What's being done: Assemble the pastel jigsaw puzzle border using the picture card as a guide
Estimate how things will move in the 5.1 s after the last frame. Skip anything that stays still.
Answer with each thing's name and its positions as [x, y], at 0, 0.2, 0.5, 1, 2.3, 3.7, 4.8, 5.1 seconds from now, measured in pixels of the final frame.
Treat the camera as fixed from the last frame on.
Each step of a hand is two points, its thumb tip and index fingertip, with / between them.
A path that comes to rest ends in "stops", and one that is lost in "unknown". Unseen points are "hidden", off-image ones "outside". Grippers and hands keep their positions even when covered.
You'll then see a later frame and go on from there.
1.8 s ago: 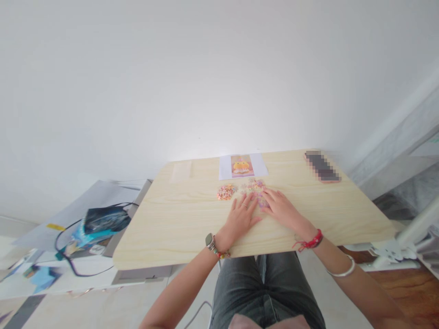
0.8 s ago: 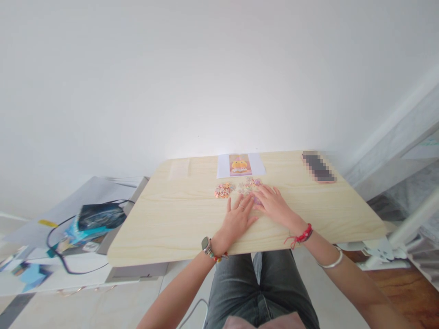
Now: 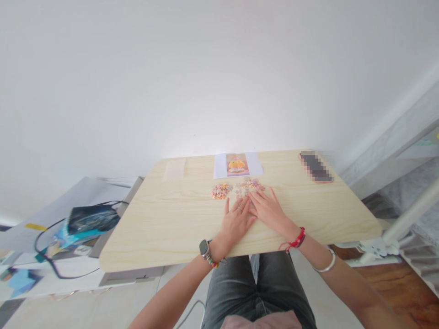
left hand: [254, 217]/[252, 202] [254, 217]/[253, 202] [255, 216]/[252, 202] [255, 217]/[253, 201] [254, 218]/[251, 203] [254, 219]/[257, 206] [237, 212]/[239, 196] [232, 216]/[235, 200]
right hand: [249, 209]/[246, 196] [248, 209]/[246, 196] [250, 207]/[246, 197] [254, 200]/[244, 196] [254, 193]/[252, 195] [265, 202]/[263, 200] [253, 181]/[250, 182] [243, 183]/[245, 184]

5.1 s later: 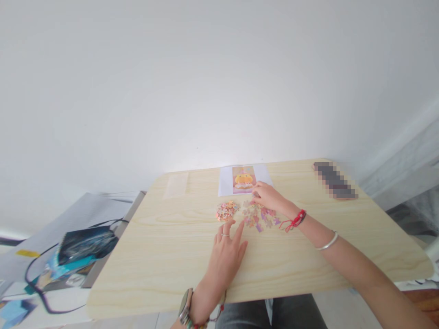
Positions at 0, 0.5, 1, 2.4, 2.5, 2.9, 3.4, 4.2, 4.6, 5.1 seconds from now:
left hand: [242, 241]/[244, 222] [245, 244]/[247, 226] [247, 221]/[249, 208] [252, 208]/[259, 200] [251, 206]/[257, 199] [248, 242]/[253, 230] [250, 245]/[252, 240] [250, 241]/[251, 231] stops
right hand: [253, 200]/[255, 200] [262, 200]/[256, 199] [272, 196]/[264, 195] [268, 198]/[269, 200] [268, 198]/[270, 200] [259, 238]/[259, 235] [271, 231]/[266, 229] [280, 209]/[281, 208] [272, 215]/[273, 215] [275, 213]/[275, 213]

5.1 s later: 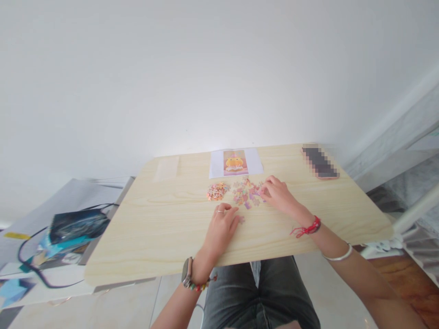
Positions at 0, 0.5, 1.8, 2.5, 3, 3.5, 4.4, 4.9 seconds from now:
right hand: [263, 193]/[263, 193] [254, 198]/[251, 198] [253, 185]/[250, 184] [258, 178]/[255, 179] [267, 183]/[264, 184] [269, 191]/[264, 191] [265, 189]/[264, 190] [270, 186]/[268, 186]

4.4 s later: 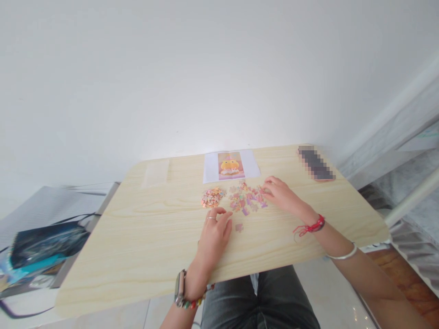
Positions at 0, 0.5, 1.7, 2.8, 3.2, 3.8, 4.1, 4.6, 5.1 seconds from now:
mauve jigsaw piece: hidden [267, 188] [247, 226] stops
left hand: [229, 222]/[233, 215] [229, 222]/[233, 215] [238, 242]/[243, 228] [239, 236]/[245, 226] [229, 235]/[233, 226] stops
right hand: [263, 194]/[262, 195] [267, 190]/[266, 190] [252, 223]/[250, 226] [268, 209]/[261, 210] [267, 209]/[264, 212] [271, 195]/[268, 199] [257, 196]/[253, 197] [260, 189]/[258, 194] [246, 203]/[246, 206]

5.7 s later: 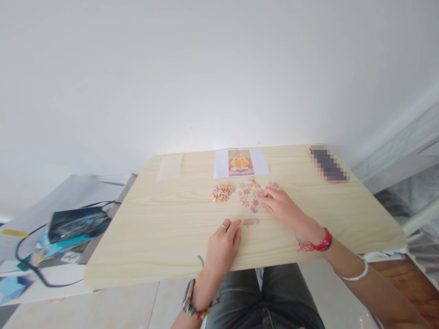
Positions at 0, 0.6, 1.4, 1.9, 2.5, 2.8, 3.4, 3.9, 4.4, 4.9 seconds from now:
pink and tan jigsaw piece: hidden hidden [247, 201] [260, 221] stops
left hand: [237, 229]/[241, 222] [236, 211]/[241, 201] [241, 225]/[244, 218] [245, 237]/[251, 225] [246, 235]/[250, 225] [248, 233]/[250, 230] [227, 220]/[226, 217] stops
right hand: [264, 202]/[258, 204] [248, 206]/[249, 207] [247, 207]/[246, 206] [261, 219]/[261, 216] [264, 222]/[265, 223] [263, 223]/[264, 223] [276, 198]/[274, 202] [258, 183]/[256, 187] [267, 175]/[264, 178] [273, 195]/[270, 199]

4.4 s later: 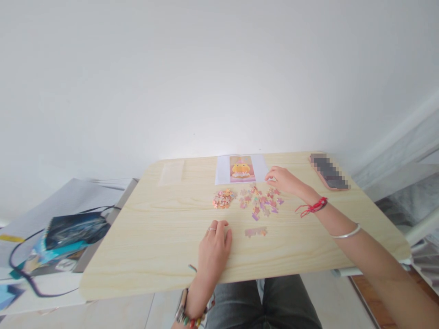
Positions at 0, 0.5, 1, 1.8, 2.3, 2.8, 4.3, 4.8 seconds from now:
pastel pink jigsaw piece: hidden hidden hidden hidden hidden hidden [257, 187] [278, 223]
right hand: [269, 183]/[266, 185] [275, 203]/[272, 206] [276, 217]/[274, 217] [271, 213]/[271, 216] [270, 213]/[270, 212] [266, 205]/[264, 203] [258, 187]/[258, 188] [280, 224]/[280, 225]

